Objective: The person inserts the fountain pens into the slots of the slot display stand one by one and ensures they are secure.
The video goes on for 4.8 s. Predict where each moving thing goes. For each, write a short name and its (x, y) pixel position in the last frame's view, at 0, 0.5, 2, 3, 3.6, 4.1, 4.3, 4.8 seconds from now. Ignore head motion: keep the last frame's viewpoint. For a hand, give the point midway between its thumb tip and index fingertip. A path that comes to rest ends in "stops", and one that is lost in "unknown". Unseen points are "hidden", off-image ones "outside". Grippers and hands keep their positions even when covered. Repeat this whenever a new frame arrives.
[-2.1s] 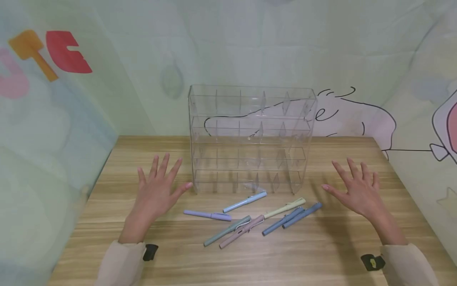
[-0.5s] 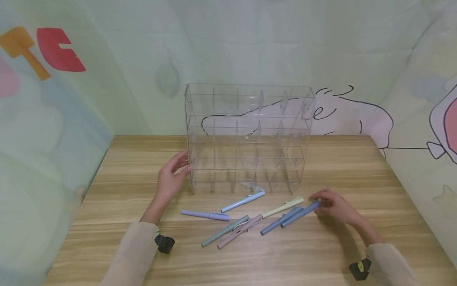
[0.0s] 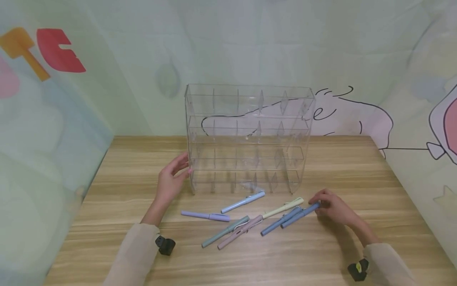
dark blue fountain pen: (301, 215) (302, 216) (311, 215) (287, 167) (258, 156) (232, 146) (222, 150) (212, 155)
right hand: (303, 206) (304, 208) (319, 205) (300, 159) (270, 148) (244, 141) (231, 143) (218, 149)

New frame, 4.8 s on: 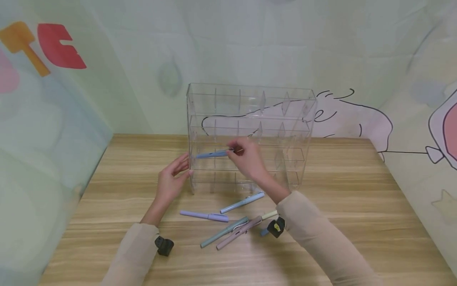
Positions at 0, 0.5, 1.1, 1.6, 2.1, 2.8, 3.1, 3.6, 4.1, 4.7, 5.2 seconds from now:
dark blue fountain pen: (265, 232) (265, 232) (265, 232) (265, 232) (265, 232) (265, 232) (265, 232) (281, 221) stops
right hand: (219, 149) (214, 150) (218, 152) (219, 153) (224, 156) (275, 194) (286, 205) (285, 213) stops

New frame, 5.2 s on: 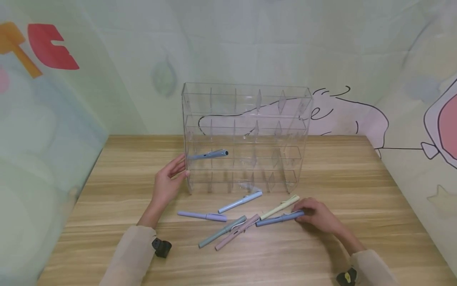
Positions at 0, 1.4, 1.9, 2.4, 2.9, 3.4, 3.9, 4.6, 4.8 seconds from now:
dark blue fountain pen: (280, 218) (276, 167) (259, 149) (240, 154) (235, 155) stops
right hand: (285, 215) (286, 166) (267, 149) (245, 154) (237, 155) (234, 154) (240, 152) stops

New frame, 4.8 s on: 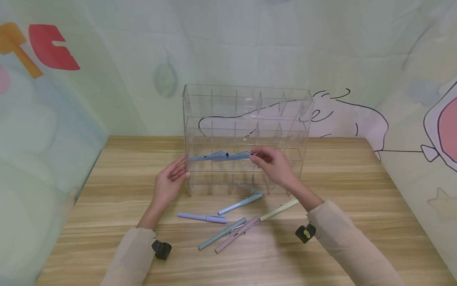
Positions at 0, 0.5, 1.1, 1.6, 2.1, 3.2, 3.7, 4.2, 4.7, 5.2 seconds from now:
pale yellow-green fountain pen: (280, 210) (280, 210) (280, 210) (280, 210) (280, 209) (284, 207) (287, 206) (289, 201) (291, 177) (281, 156)
right hand: (242, 155) (265, 175) (283, 202) (281, 205) (281, 203) (287, 208) (292, 207) (295, 199) (298, 177) (287, 158)

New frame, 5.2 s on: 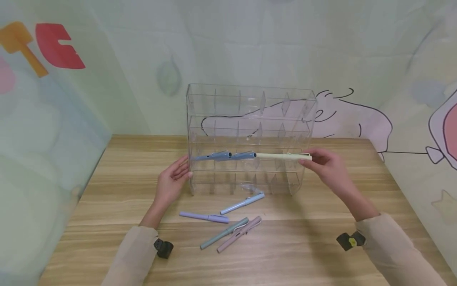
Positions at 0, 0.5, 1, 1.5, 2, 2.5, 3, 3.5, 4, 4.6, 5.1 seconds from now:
pale yellow-green fountain pen: (284, 156) (268, 155) (263, 157) stops
right hand: (290, 159) (269, 156) (261, 156) (264, 154) (268, 156) (268, 156) (271, 163) (260, 197) (248, 219) (244, 222) (245, 222)

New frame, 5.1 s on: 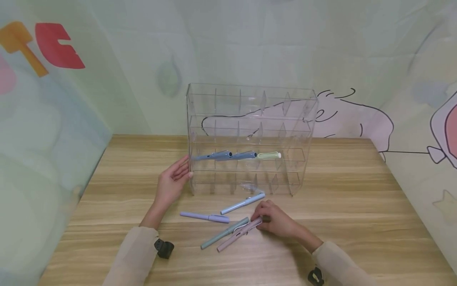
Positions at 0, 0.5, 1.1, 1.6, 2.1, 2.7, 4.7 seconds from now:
dusty pink fountain pen: (240, 234) (241, 235) (245, 232) (264, 204) (295, 175) (304, 158) (288, 157)
right hand: (245, 222) (246, 224) (252, 223) (272, 202) (303, 177) (307, 160) (291, 158)

